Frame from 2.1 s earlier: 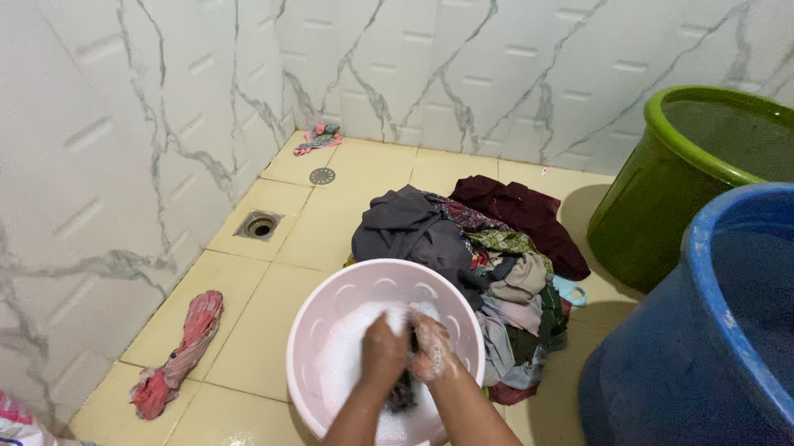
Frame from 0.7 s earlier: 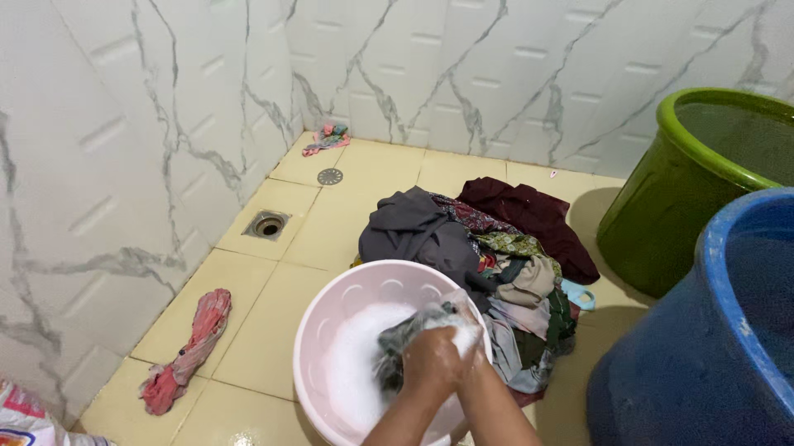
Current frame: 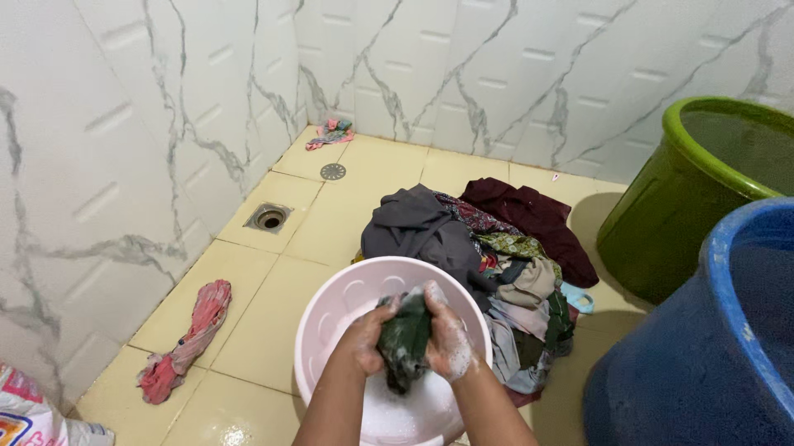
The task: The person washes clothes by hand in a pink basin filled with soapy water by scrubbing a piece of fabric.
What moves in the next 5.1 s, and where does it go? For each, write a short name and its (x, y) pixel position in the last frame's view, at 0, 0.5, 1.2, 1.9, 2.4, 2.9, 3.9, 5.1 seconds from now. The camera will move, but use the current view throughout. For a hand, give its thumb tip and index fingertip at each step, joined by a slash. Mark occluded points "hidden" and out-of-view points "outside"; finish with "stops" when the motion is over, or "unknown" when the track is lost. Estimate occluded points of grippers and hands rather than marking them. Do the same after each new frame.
dark green garment: (404, 343) (406, 305) (404, 333) (407, 328) (399, 355) (382, 363) (398, 347) (389, 371)
left hand: (386, 299)/(406, 306) (423, 302)/(402, 310) (393, 281)/(382, 298) (401, 298)/(410, 291) (425, 295)/(414, 307) (468, 316)/(451, 315) (391, 274)/(387, 273) (436, 290)/(421, 304)
right hand: (433, 285)/(403, 294) (415, 299)/(399, 309) (443, 270)/(416, 273) (434, 304)/(433, 293) (443, 274)/(421, 285) (448, 265)/(424, 273) (426, 309)/(419, 306) (422, 292)/(407, 296)

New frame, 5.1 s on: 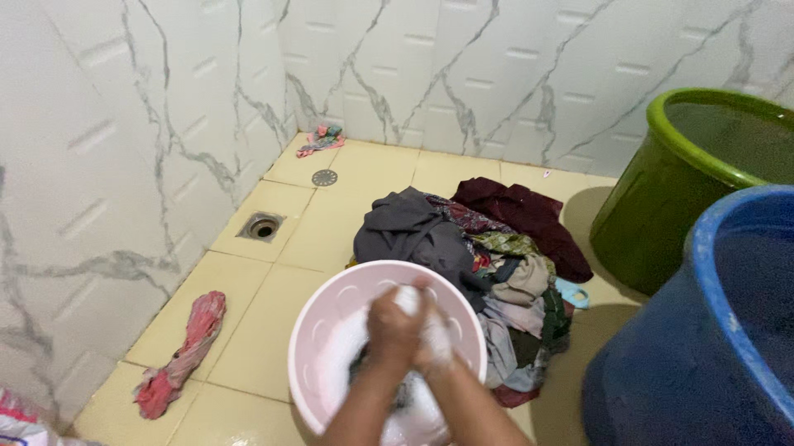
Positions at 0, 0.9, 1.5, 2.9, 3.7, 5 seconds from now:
dark green garment: (382, 372) (401, 365) (393, 350) (389, 367) (384, 363) (392, 326)
left hand: (426, 288)/(412, 303) (404, 281)/(393, 291) (405, 281)/(396, 279) (387, 264)/(379, 286) (450, 309)/(442, 305) (372, 278)/(372, 277)
right hand: (413, 291)/(398, 296) (404, 290)/(403, 302) (411, 303)/(415, 291) (407, 287)/(382, 301) (432, 268)/(411, 274) (432, 290)/(417, 290)

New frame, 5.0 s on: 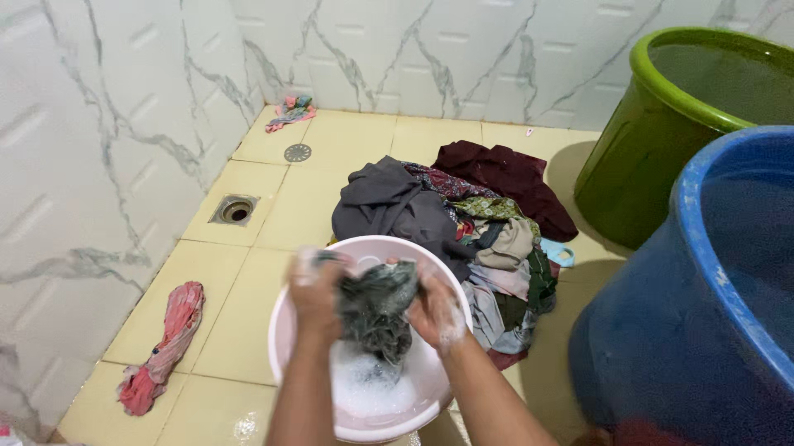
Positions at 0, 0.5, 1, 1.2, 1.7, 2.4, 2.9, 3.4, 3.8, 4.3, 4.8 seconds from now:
dark green garment: (375, 310) (382, 372) (386, 382) (401, 367) (387, 335) (373, 304) (398, 363) (384, 335) (394, 338) (383, 307) (382, 328)
left hand: (349, 263)/(349, 261) (402, 275)/(392, 281) (388, 280)/(378, 285) (406, 272)/(399, 283) (394, 284)/(387, 263) (336, 241)/(329, 243) (410, 282)/(396, 271) (369, 265)/(363, 266) (395, 301)/(379, 280) (433, 303)/(426, 282) (363, 267)/(360, 261)
right hand: (415, 269)/(400, 271) (394, 270)/(372, 279) (391, 275)/(369, 286) (395, 261)/(376, 274) (400, 244)/(380, 256) (400, 293)/(402, 285) (401, 269)/(383, 275) (394, 266)/(375, 279) (416, 286)/(412, 268) (446, 271)/(424, 274) (404, 279)/(404, 277)

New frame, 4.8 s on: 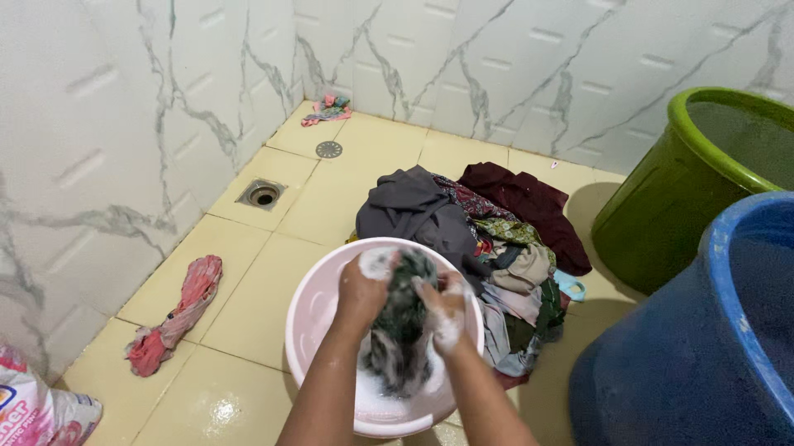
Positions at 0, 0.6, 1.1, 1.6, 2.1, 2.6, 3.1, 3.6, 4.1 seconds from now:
dark green garment: (401, 322) (407, 326) (401, 319) (404, 311) (395, 312) (403, 299) (400, 327) (409, 320) (407, 320)
left hand: (395, 260)/(391, 255) (429, 272)/(409, 258) (386, 272)/(394, 270) (409, 309)/(404, 280) (390, 254)/(410, 258) (370, 317)/(359, 308) (421, 289)/(413, 274) (376, 306)/(383, 308) (383, 302)/(383, 294)
right hand: (427, 280)/(426, 278) (428, 280)/(419, 279) (421, 279)/(423, 294) (434, 253)/(426, 254) (422, 278)/(422, 268) (495, 228)/(492, 235) (414, 302)/(414, 267) (441, 267)/(448, 258) (444, 279)/(430, 262)

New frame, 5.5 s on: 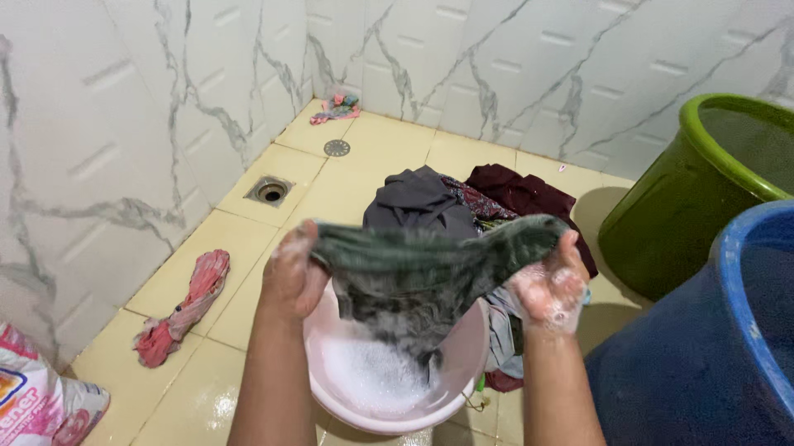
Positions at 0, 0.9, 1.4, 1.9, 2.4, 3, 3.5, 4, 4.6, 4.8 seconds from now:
dark green garment: (416, 279) (400, 359) (403, 346) (410, 325) (412, 321) (409, 322) (394, 331) (416, 308) (427, 296) (382, 318)
left hand: (319, 229)/(329, 231) (404, 305)/(400, 295) (420, 299)/(410, 302) (401, 296)/(391, 299) (389, 336)/(382, 317) (457, 333)/(457, 321) (470, 339)/(451, 314) (402, 292)/(396, 280) (438, 305)/(420, 286) (446, 309)/(430, 288)
right hand: (535, 234)/(521, 236) (421, 286)/(406, 295) (422, 296)/(401, 301) (415, 289)/(408, 297) (424, 274)/(435, 266) (439, 285)/(425, 284) (445, 280)/(427, 279) (445, 262)/(425, 263) (435, 280)/(406, 282) (434, 277)/(406, 277)

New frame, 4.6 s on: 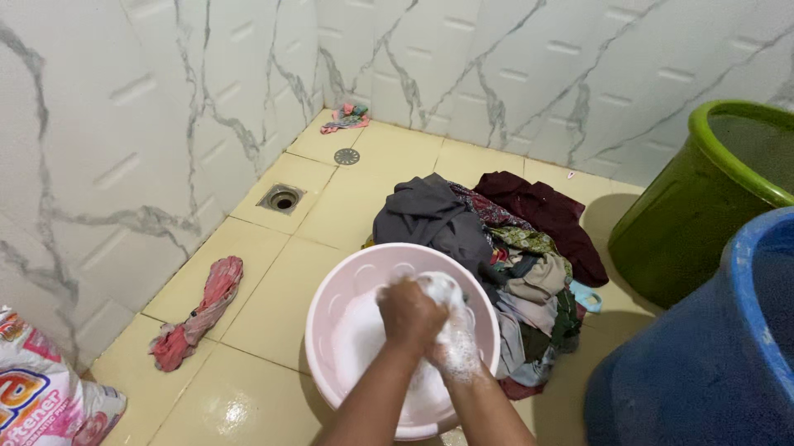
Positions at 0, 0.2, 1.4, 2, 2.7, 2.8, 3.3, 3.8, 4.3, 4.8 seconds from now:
dark green garment: (437, 297) (392, 319) (430, 317) (417, 338) (388, 325) (402, 332) (422, 321) (401, 354) (403, 339) (408, 324)
left hand: (448, 306)/(430, 288) (456, 310)/(440, 290) (476, 347)/(473, 335) (412, 292)/(398, 281) (395, 252)/(391, 245) (405, 293)/(398, 276) (427, 308)/(425, 286) (465, 331)/(455, 327) (415, 313)/(407, 291) (402, 281)/(404, 264)
right hand: (445, 281)/(416, 283) (444, 279)/(416, 279) (457, 284)/(434, 280) (439, 284)/(421, 285) (420, 319)/(407, 304) (436, 295)/(416, 284) (459, 274)/(438, 277) (460, 276)/(438, 272) (448, 271)/(429, 269) (453, 288)/(434, 282)

